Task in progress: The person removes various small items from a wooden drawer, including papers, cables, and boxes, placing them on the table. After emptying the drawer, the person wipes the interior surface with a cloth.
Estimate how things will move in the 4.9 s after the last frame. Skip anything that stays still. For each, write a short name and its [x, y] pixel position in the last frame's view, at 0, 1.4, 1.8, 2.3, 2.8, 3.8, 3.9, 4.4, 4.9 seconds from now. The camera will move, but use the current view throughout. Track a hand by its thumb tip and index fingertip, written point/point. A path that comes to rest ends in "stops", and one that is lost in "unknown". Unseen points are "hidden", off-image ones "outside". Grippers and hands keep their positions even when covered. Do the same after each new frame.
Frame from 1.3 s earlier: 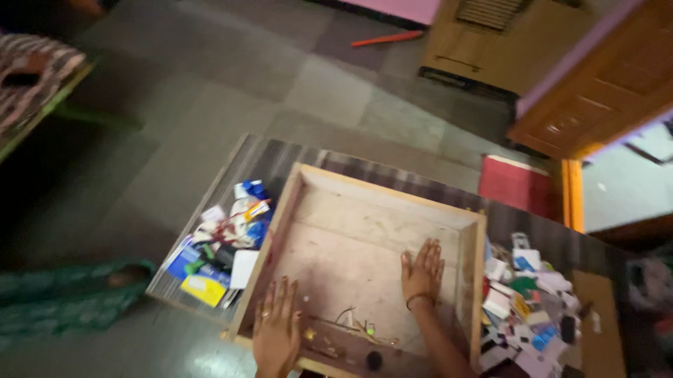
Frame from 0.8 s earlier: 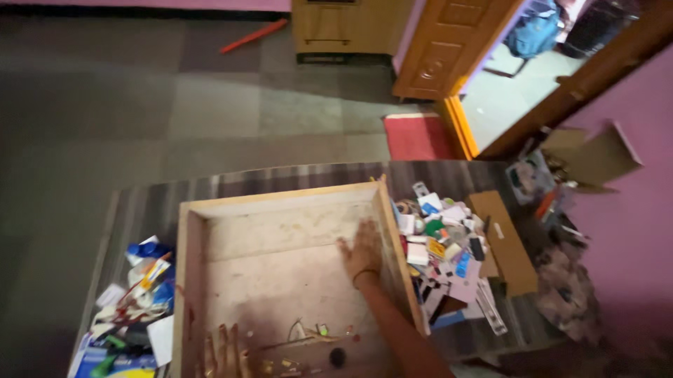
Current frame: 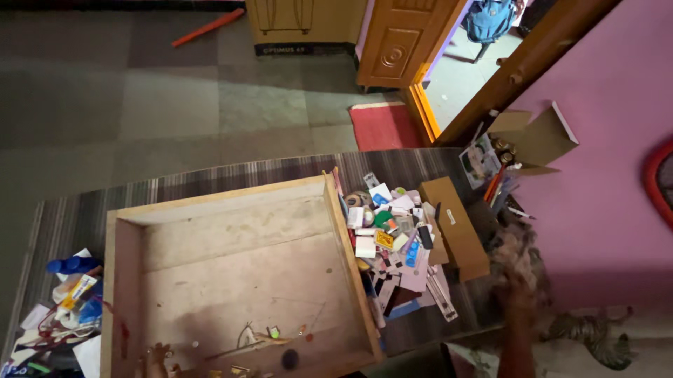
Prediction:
dirty pink patterned cloth: [518, 260] [295, 239] [299, 235] [293, 233] [192, 267] [168, 260] [186, 295] [214, 288] [244, 332]
left hand: [166, 359]/[150, 343] [232, 209]/[237, 186] [194, 197]/[206, 187] [148, 188]/[187, 191] [101, 185]/[158, 174] [86, 182]/[139, 168] [90, 183]/[143, 169] [121, 189]/[163, 193] [121, 189]/[161, 194]
right hand: [563, 247]/[582, 232] [302, 238]/[297, 226] [310, 222]/[314, 210] [298, 216]/[317, 205] [202, 248]/[206, 228] [174, 275]/[158, 267] [178, 279]/[169, 271] [234, 269]/[224, 269] [268, 309]/[259, 310]

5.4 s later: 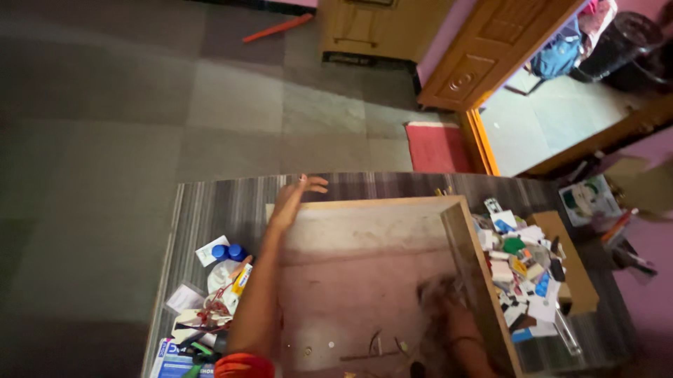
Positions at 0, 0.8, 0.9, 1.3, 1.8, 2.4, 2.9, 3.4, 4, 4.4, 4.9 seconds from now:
dirty pink patterned cloth: [437, 302] [418, 235] [421, 239] [426, 242] [398, 246] [328, 266] [329, 321] [359, 302] stops
left hand: [303, 174]/[323, 183] [301, 171]/[319, 181] [302, 170]/[319, 181] [336, 202]/[338, 188] [349, 283]/[340, 253] [324, 267]/[314, 256] [309, 335]/[310, 306] [319, 354]/[307, 324] [316, 360]/[310, 329] [301, 362]/[301, 331] [304, 363]/[303, 331]
right hand: [438, 300]/[438, 275] [408, 249]/[414, 226] [425, 249]/[432, 228] [426, 246]/[433, 226] [413, 260]/[406, 247] [324, 261]/[315, 259] [326, 330]/[317, 334] [330, 373]/[320, 372] outside outside outside

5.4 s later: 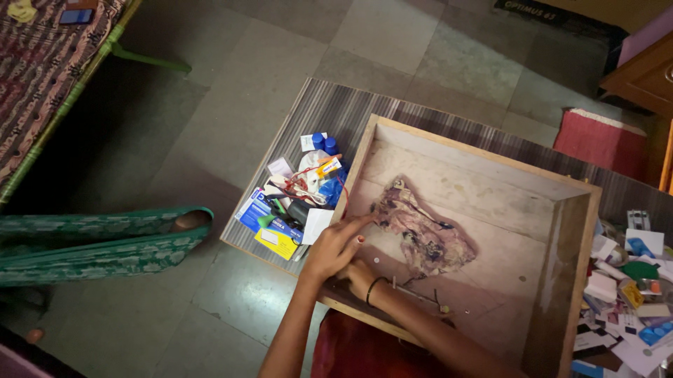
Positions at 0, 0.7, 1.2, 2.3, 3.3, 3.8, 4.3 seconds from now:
dirty pink patterned cloth: [423, 232] [423, 232] [423, 232] [423, 232] [423, 232] [412, 222] [400, 250]
small metal trinket: hidden [436, 264] outside hidden outside hidden hidden
left hand: [359, 240]/[371, 216] [357, 242]/[367, 225] [419, 255]/[426, 225] [483, 289]/[489, 254] [480, 283]/[486, 255] [408, 267]/[405, 237] [402, 269]/[397, 238]
right hand: [341, 279]/[333, 276] [440, 266]/[438, 258] outside outside outside [427, 240]/[421, 213] [412, 243]/[396, 236]

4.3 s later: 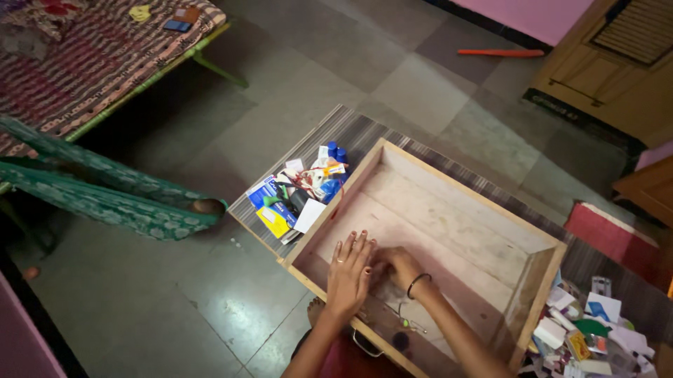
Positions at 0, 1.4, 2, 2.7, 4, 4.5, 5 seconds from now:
dirty pink patterned cloth: [379, 271] [353, 253] [368, 230] [418, 238] [445, 259] stops
thin metal pin: hidden hidden hidden hidden [373, 299] [523, 302] [588, 336]
left hand: [369, 267]/[371, 238] [310, 243]/[306, 221] [308, 245]/[308, 224] [344, 262]/[345, 237] [376, 256]/[378, 238] [378, 257]/[380, 239] [381, 258]/[384, 243]
right hand: [390, 263]/[376, 253] [333, 261]/[320, 246] [383, 234]/[368, 227] [439, 255]/[423, 233] [377, 308]/[374, 302] [535, 317]/[534, 310] [588, 340]/[600, 338]

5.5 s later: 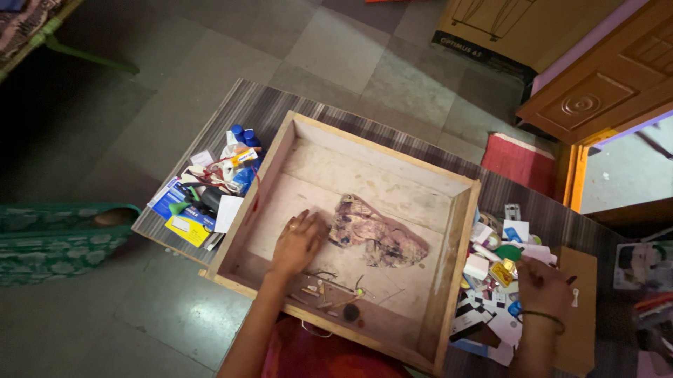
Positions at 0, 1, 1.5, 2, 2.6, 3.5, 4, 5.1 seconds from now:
thin metal pin: hidden hidden hidden [341, 234] [329, 240] [402, 250] [517, 277] hidden
left hand: [317, 239]/[319, 221] [320, 259]/[323, 257] [320, 267]/[318, 264] [323, 241]/[327, 227] [326, 240]/[326, 236] [377, 247]/[376, 238] [373, 248]/[372, 246] [363, 256]/[366, 249]
right hand: [519, 264]/[527, 258] [356, 266]/[351, 264] [356, 273]/[357, 268] [344, 245]/[342, 233] [336, 245]/[334, 240] [401, 254]/[405, 248] [515, 280]/[525, 278] [467, 271]/[468, 263]

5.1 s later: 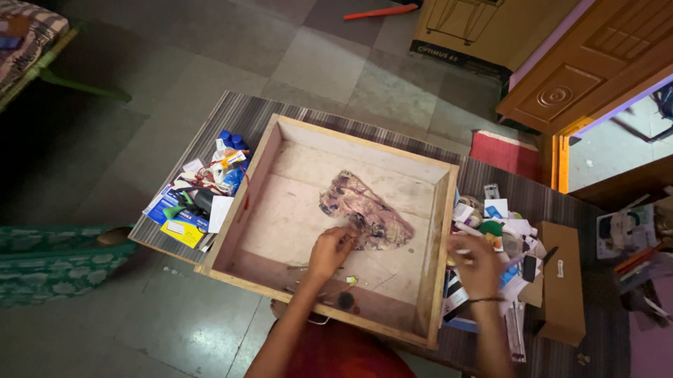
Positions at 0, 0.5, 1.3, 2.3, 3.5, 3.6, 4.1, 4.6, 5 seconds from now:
thin metal pin: hidden hidden hidden hidden [342, 252] [344, 254] [493, 254] [491, 252] hidden
left hand: [352, 241]/[354, 234] [323, 235]/[323, 229] [327, 240]/[329, 235] [327, 237]/[326, 237] [316, 228]/[316, 219] [326, 230]/[326, 220] [327, 233]/[329, 224] stops
right hand: [449, 245]/[450, 237] [363, 281]/[367, 276] [472, 330]/[478, 330] [358, 272]/[355, 272] [341, 257]/[342, 252] [343, 255]/[345, 253] [493, 253]/[501, 253] [491, 254]/[499, 249] [392, 301]/[383, 304]

